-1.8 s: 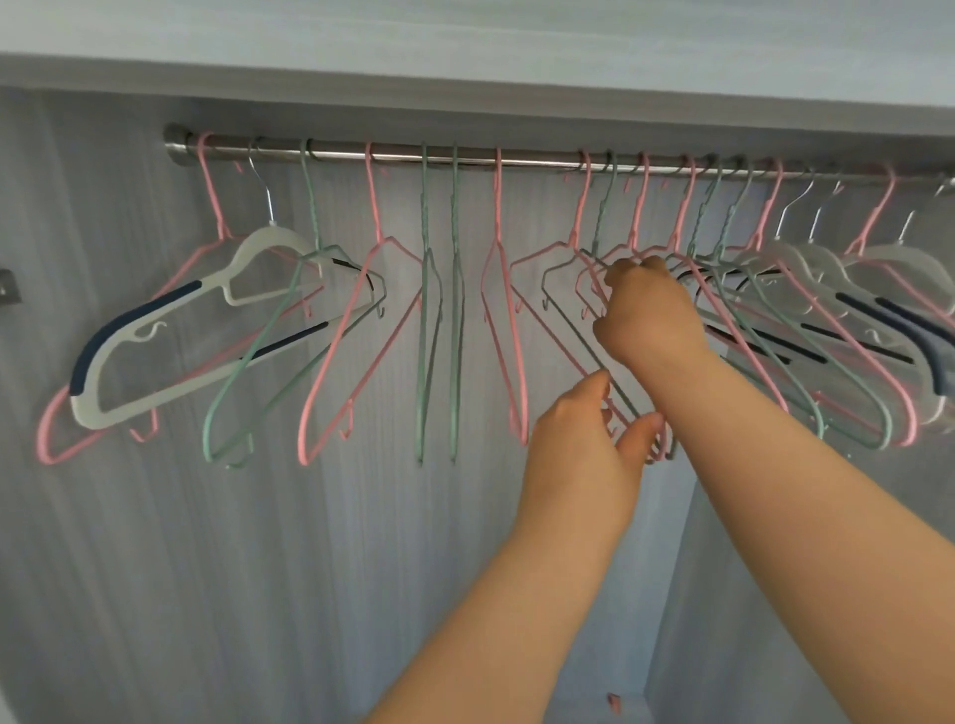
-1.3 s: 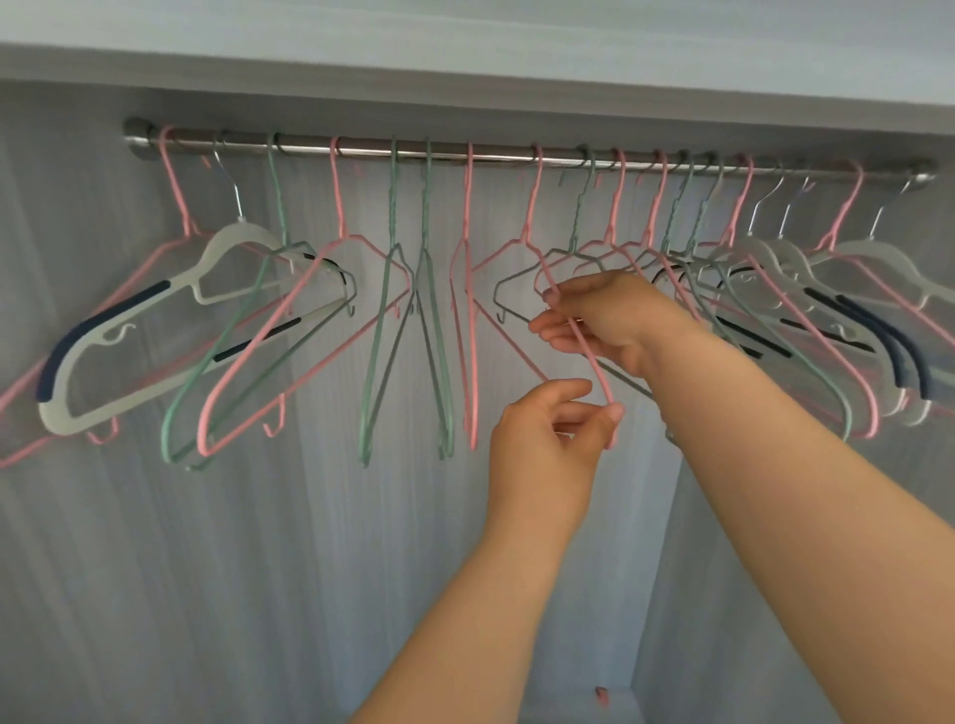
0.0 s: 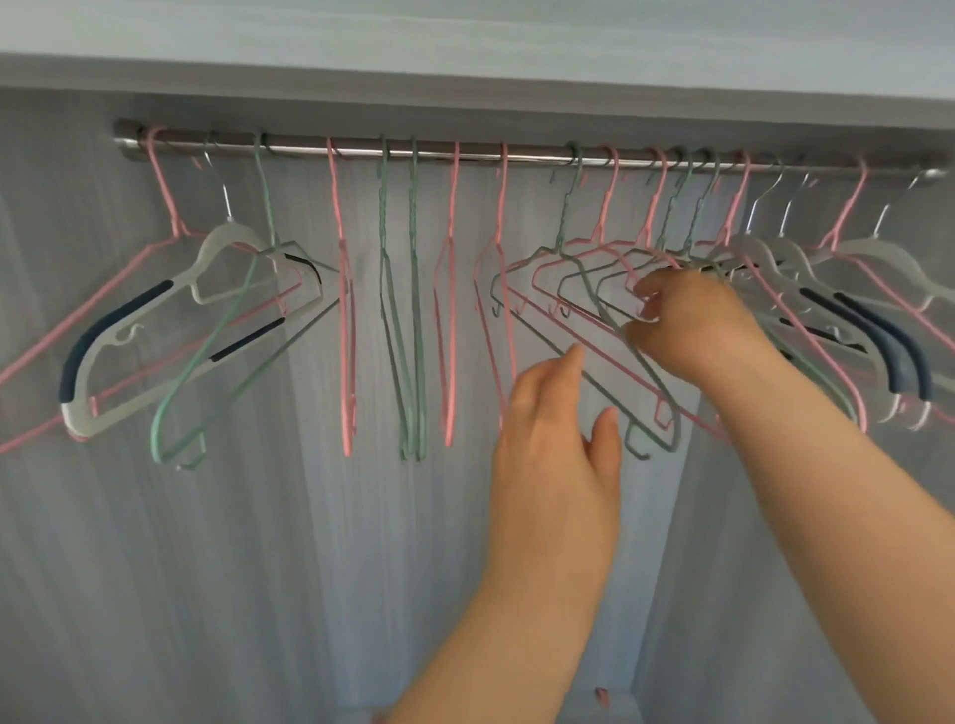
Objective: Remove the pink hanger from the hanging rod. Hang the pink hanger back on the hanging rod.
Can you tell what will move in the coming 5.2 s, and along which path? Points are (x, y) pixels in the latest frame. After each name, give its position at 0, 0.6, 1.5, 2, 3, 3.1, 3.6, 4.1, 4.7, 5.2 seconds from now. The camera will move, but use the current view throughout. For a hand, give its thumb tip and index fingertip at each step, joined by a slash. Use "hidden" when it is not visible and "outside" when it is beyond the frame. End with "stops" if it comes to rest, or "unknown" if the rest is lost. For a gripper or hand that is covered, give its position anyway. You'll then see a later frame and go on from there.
green wire hanger: (589, 340) (546, 326) (595, 332) (584, 336) (579, 342) stops
pink wire hanger: (619, 321) (628, 303) (621, 325) (614, 324) (681, 329) (667, 332) (667, 332) (656, 327) (654, 335) (654, 335)
pink wire hanger: (657, 276) (721, 315) (721, 315) (721, 315) (714, 324) (721, 331) (713, 326) (705, 326) (694, 337) (694, 337)
green wire hanger: (761, 331) (761, 331) (761, 331) (761, 331) (761, 331) (761, 331) (761, 331) (765, 320) (765, 312) (765, 312)
left hand: (617, 396)/(590, 323) (599, 411)/(591, 394) (641, 422)/(625, 349) (661, 424)/(643, 396) (763, 417)/(732, 387) (756, 422)/(741, 400) (790, 417)/(830, 404) (776, 428)/(755, 386) (887, 422)/(859, 365) (863, 461)/(791, 380)
right hand: (628, 322)/(633, 290) (558, 344)/(561, 316) (642, 325)/(633, 325) (635, 322)/(612, 333) (695, 327)/(676, 338) (707, 326)/(682, 333) (716, 310)/(685, 299) (755, 296)/(731, 280) (786, 346)/(771, 321) (748, 362)/(733, 366)

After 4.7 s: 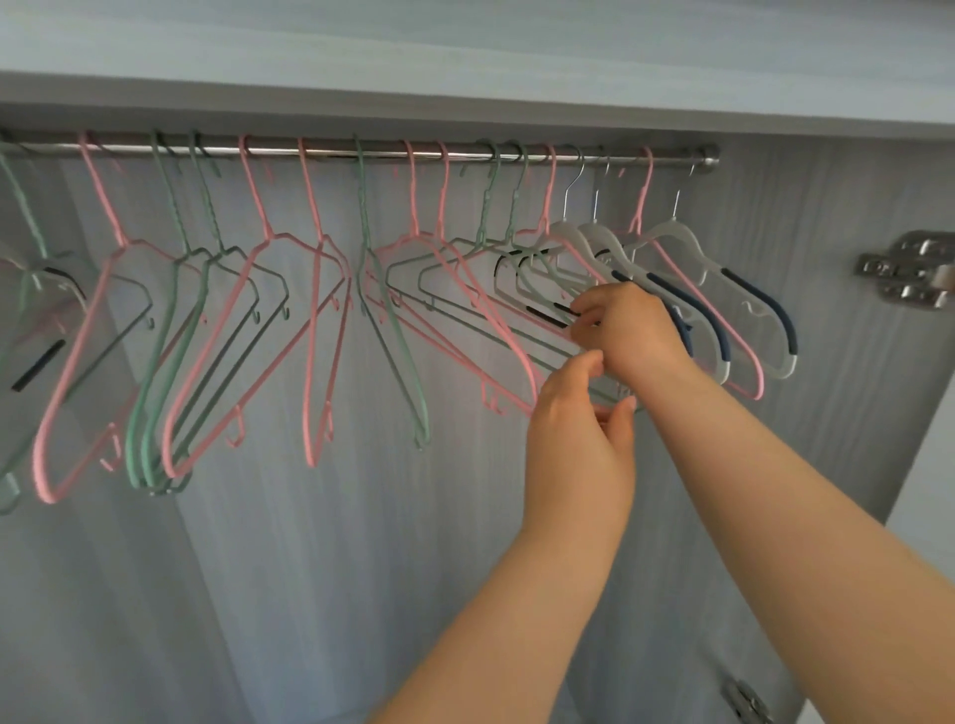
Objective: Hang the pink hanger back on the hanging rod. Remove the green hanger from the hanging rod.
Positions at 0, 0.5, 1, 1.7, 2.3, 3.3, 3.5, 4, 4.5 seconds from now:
green wire hanger: (545, 299) (545, 299) (545, 299) (554, 306) (556, 314) (530, 326) stops
pink wire hanger: (582, 276) (582, 276) (582, 276) (582, 276) (582, 276) (580, 306) (575, 303) (591, 306) (564, 309)
left hand: (626, 391)/(607, 341) (634, 425)/(580, 358) (616, 446)/(586, 379) (610, 368)/(601, 321) (610, 391)/(624, 350) (714, 389)/(673, 327) (700, 370)/(633, 325) (652, 375)/(682, 360) (617, 371)/(591, 344)
right hand: (578, 327)/(572, 304) (552, 344)/(548, 348) (525, 369)/(526, 354) (598, 340)/(594, 312) (609, 347)/(595, 339) (652, 304)/(642, 285) (638, 306)/(623, 287) (633, 324)/(613, 304) (616, 314)/(602, 322)

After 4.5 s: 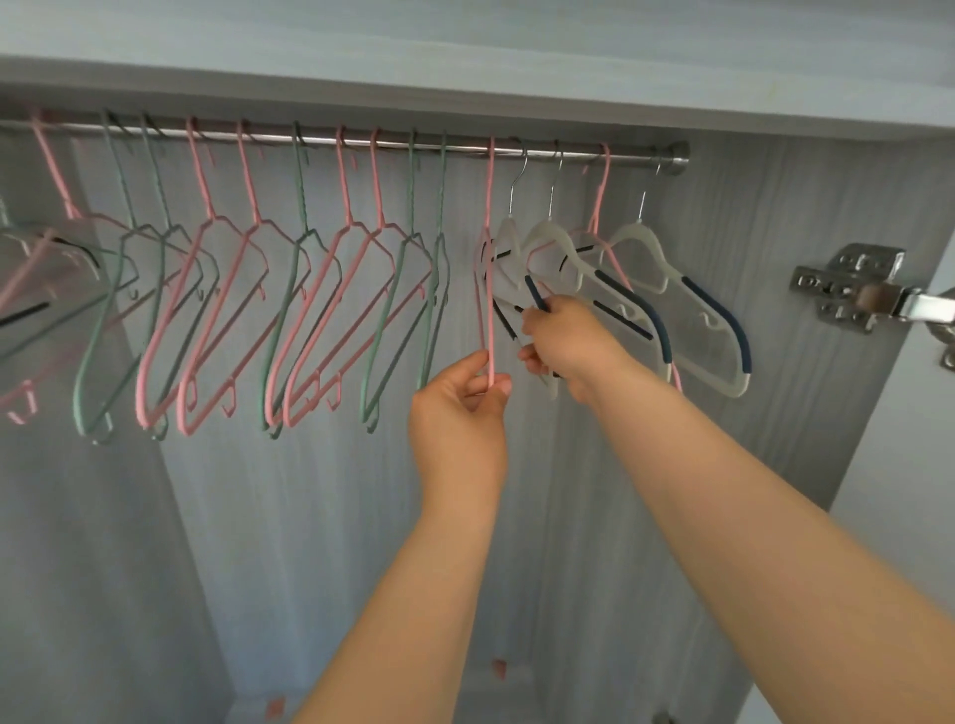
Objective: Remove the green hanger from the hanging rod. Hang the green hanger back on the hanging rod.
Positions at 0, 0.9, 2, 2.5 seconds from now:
white hanger with navy pads: (522, 299) (526, 302) (548, 298) (548, 298)
left hand: (506, 371)/(488, 341) (582, 371)/(572, 309) (646, 347)/(615, 304) (621, 373)/(584, 312)
right hand: (535, 315)/(522, 321) (621, 270)/(598, 273) (622, 301)/(611, 319) (644, 300)/(637, 321)

